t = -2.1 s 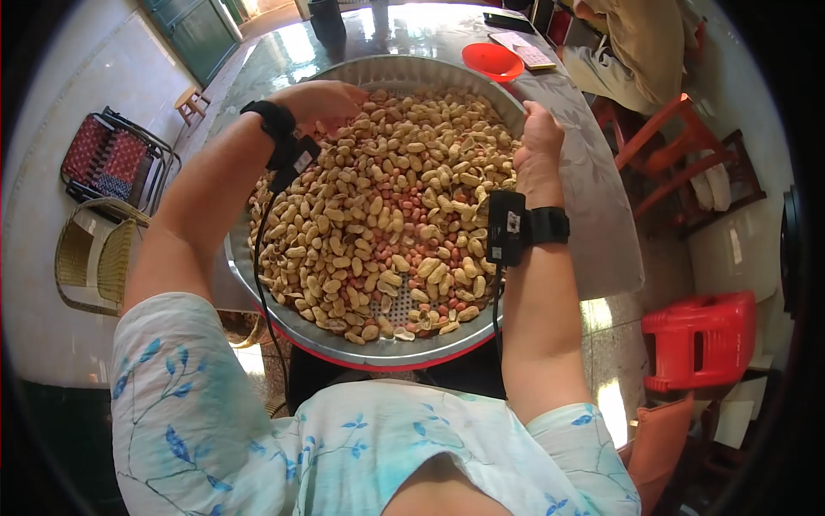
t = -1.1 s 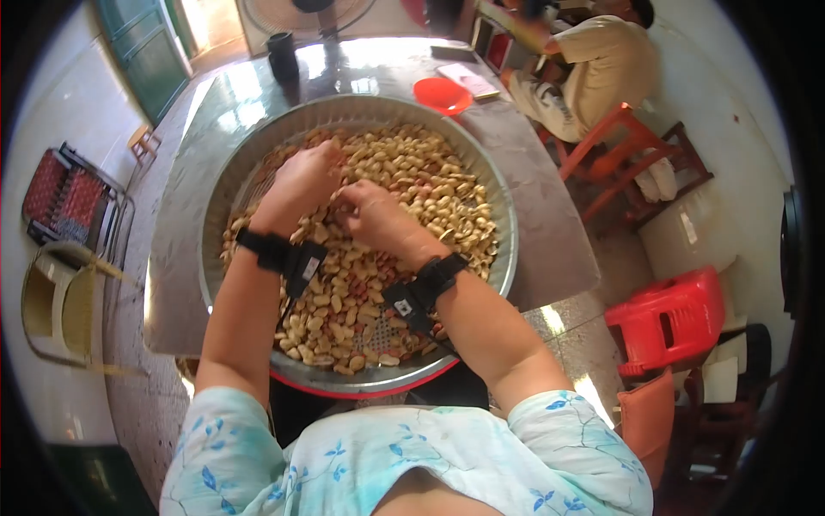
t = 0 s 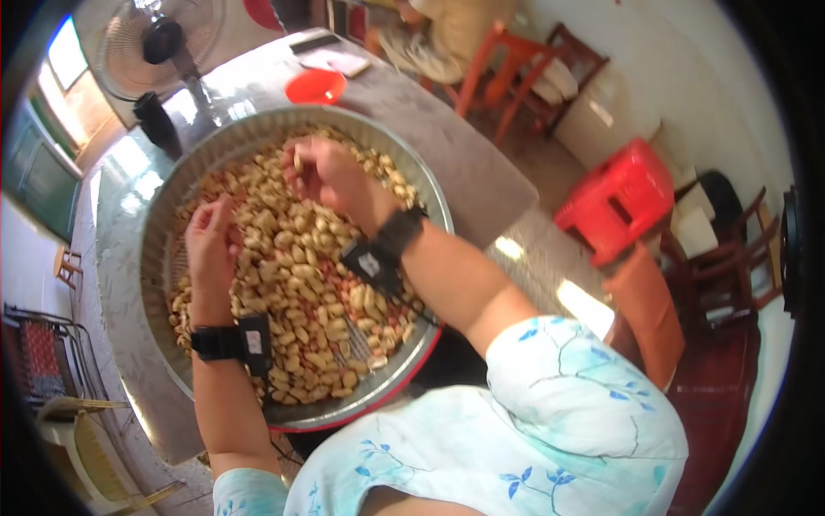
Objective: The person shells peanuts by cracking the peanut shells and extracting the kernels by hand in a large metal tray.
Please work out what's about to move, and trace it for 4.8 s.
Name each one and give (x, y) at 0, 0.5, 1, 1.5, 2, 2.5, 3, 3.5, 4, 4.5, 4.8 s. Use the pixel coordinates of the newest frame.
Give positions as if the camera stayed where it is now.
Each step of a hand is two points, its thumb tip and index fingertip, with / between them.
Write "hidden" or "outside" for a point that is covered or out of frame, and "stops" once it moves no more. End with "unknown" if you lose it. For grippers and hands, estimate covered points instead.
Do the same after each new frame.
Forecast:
peanut pod: (299, 160) (244, 202) (250, 202) (241, 210) hidden hidden hidden hidden hidden hidden hidden
left hand: (231, 198)/(231, 206) (235, 194)/(241, 204) (246, 197)/(257, 190) (226, 199)/(238, 188) (196, 203)/(206, 195) (242, 202)/(238, 197) (246, 201)/(244, 197) (242, 202)/(243, 201) (244, 199)/(250, 188) (250, 199)/(258, 191) (243, 201)/(257, 182)
right hand: (299, 146)/(289, 149) (250, 196)/(251, 203) (252, 193)/(254, 202) (245, 194)/(247, 205) (272, 176)/(281, 177) (271, 175)/(264, 197) (251, 192)/(251, 199) (252, 195)/(254, 204) (252, 188)/(256, 197) (249, 192)/(250, 206) (247, 194)/(251, 206)

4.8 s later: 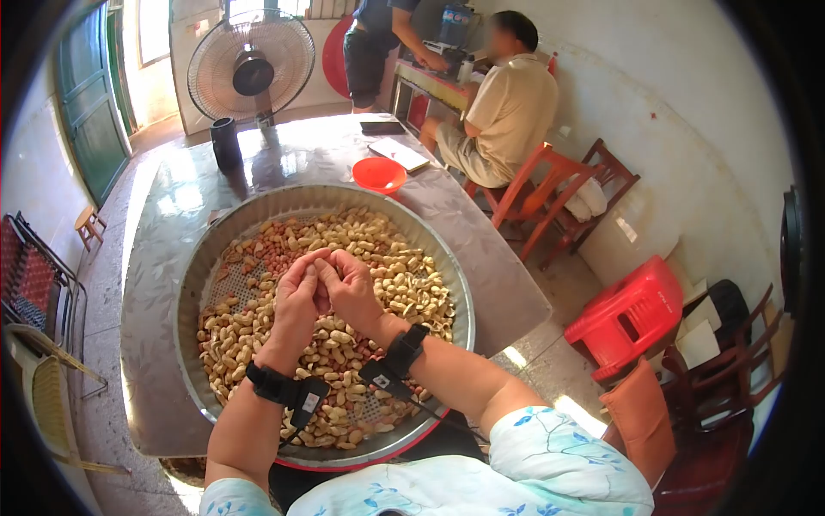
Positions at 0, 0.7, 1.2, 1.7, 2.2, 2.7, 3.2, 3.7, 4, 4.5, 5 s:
left hand: (311, 263)/(327, 251) (292, 255)/(303, 247) (300, 252)/(301, 251) (298, 262)/(296, 270) (304, 255)/(311, 254) (310, 267)/(306, 259) (321, 264)/(332, 259) (293, 262)/(302, 252) (277, 264)/(279, 263) (279, 267)/(277, 262) (277, 286)/(274, 275)

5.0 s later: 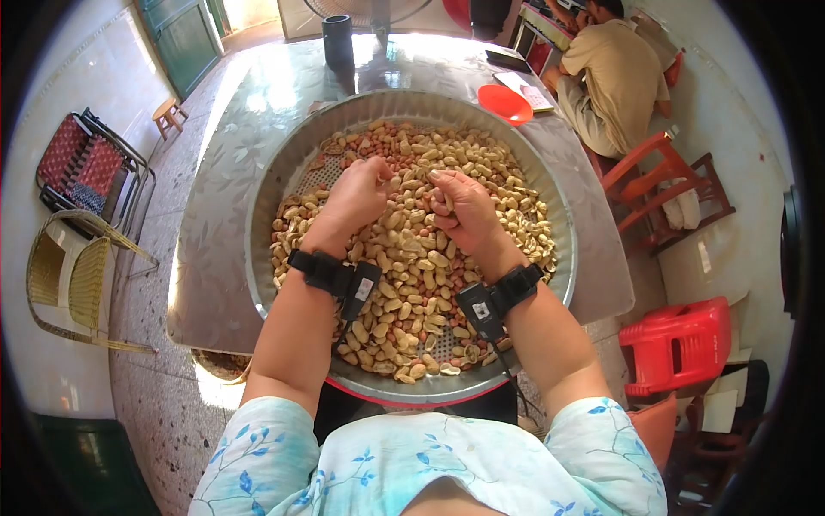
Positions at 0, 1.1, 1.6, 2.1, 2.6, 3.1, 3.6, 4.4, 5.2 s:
peanut pod: (385, 181) (429, 177) (428, 166) hidden hidden hidden hidden hidden hidden
left hand: (380, 187)/(379, 175) (431, 176)/(435, 176) (411, 154)/(428, 149) (401, 153)/(403, 153) (409, 189)/(399, 183) (415, 162)/(410, 171) (424, 170)/(432, 171) (421, 166)/(437, 162) (419, 157)/(422, 150)
right hand: (440, 168)/(435, 174) (438, 167)/(436, 184) (443, 157)/(431, 171) (448, 164)/(443, 175) (456, 155)/(442, 170) (427, 175)/(419, 183) (439, 166)/(436, 186) (435, 166)/(425, 184) (448, 165)/(438, 175)

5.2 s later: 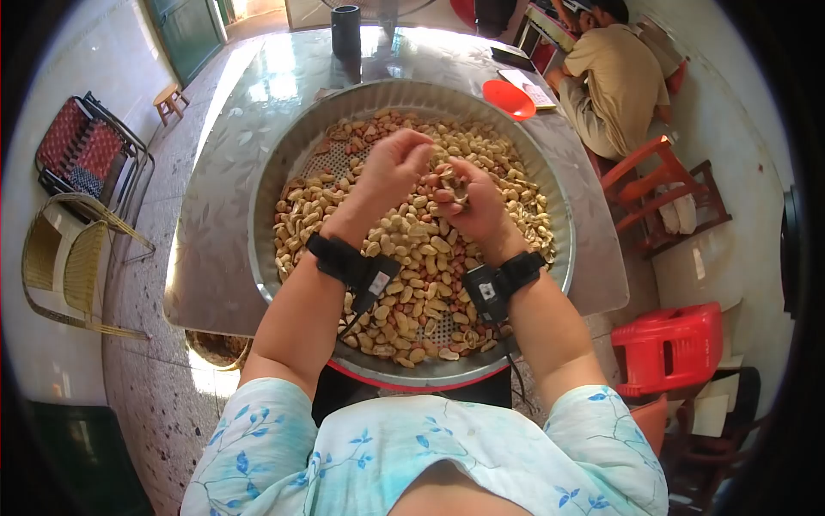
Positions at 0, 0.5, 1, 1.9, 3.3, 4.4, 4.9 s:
handful of peanut shells: (454, 187) (461, 184) (450, 195) hidden hidden (480, 180) (471, 187)
peanut pod: hidden hidden (430, 148) (441, 165) (437, 160) hidden hidden
left hand: (427, 143)/(429, 137) (403, 182)/(411, 172) (425, 143)/(424, 140) (441, 159)/(445, 161) (436, 148)/(451, 156) (409, 171)/(407, 164) (423, 188)/(412, 185)
right hand: (453, 152)/(443, 162) (470, 149)/(453, 158) (452, 152)/(445, 160) (451, 159)/(442, 166) (441, 165)/(430, 178) (484, 145)/(470, 144) (468, 148)/(462, 148)

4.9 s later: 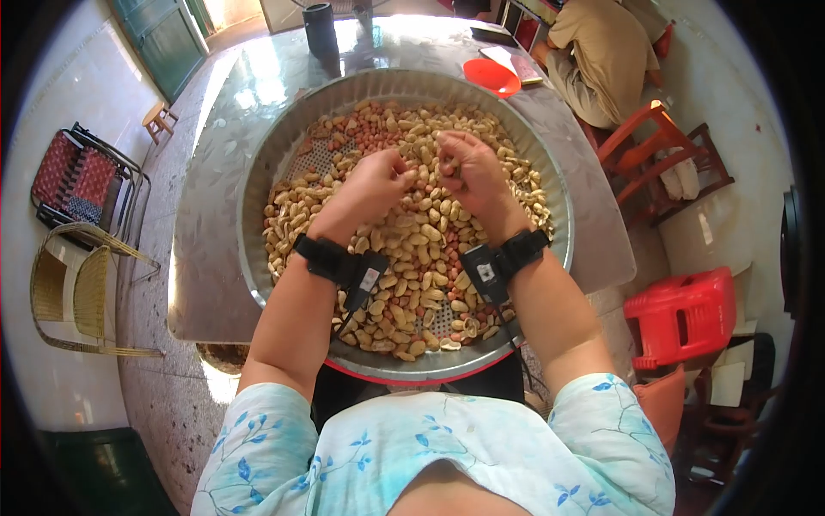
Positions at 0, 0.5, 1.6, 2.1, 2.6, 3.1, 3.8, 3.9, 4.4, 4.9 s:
handful of peanut shells: (455, 170) hidden (447, 168) (422, 188) (490, 149) (449, 164) (453, 166) (443, 174) (417, 170) hidden
peanut pod: (411, 169) (421, 143) hidden hidden hidden hidden hidden hidden hidden hidden
left hand: (407, 176)/(397, 175) (420, 141)/(419, 140) (381, 130)/(393, 129) (389, 111)/(399, 118) (409, 167)/(412, 161) (431, 123)/(430, 114) (379, 167)/(372, 164) (385, 152)/(376, 149) (395, 138)/(421, 138) (252, 167)/(291, 142)
right hand: (447, 130)/(442, 131) (426, 137)/(421, 151) (439, 132)/(437, 144) (423, 143)/(408, 154) (498, 116)/(481, 115) (454, 128)/(435, 137) (456, 129)/(438, 137) (447, 134)/(427, 145) (426, 139)/(414, 147) (239, 190)/(260, 150)

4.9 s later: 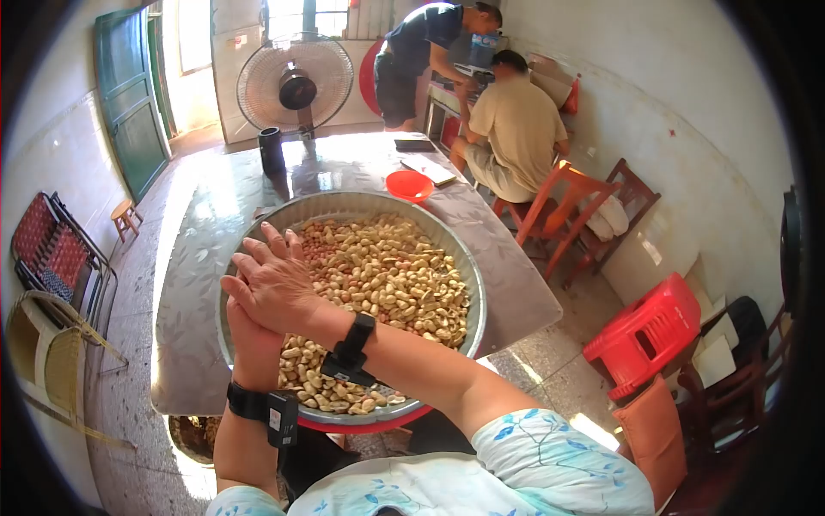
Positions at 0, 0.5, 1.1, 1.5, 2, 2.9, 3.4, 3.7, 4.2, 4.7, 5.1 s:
peanut pod: hidden hidden hidden hidden hidden (341, 280) (336, 270) (335, 264) (337, 258) stops
left hand: (238, 263)/(262, 248) (141, 333)/(152, 330) (137, 411)/(149, 402) (90, 367)/(104, 362) (189, 187)/(208, 171) (340, 286)/(342, 274) (330, 276)/(328, 273) (328, 272)/(328, 268) (340, 260)/(339, 255) (323, 235)/(329, 242) (330, 243)/(331, 252)
right hand: (229, 277)/(239, 253) (124, 347)/(132, 320) (165, 278)/(164, 291) (267, 216)/(251, 236) (365, 219)/(349, 227) (349, 284)/(348, 273) (344, 272)/(345, 269) (344, 262)/(347, 261) (342, 252)/(346, 256) (345, 245)/(343, 248) (341, 243)/(340, 252)

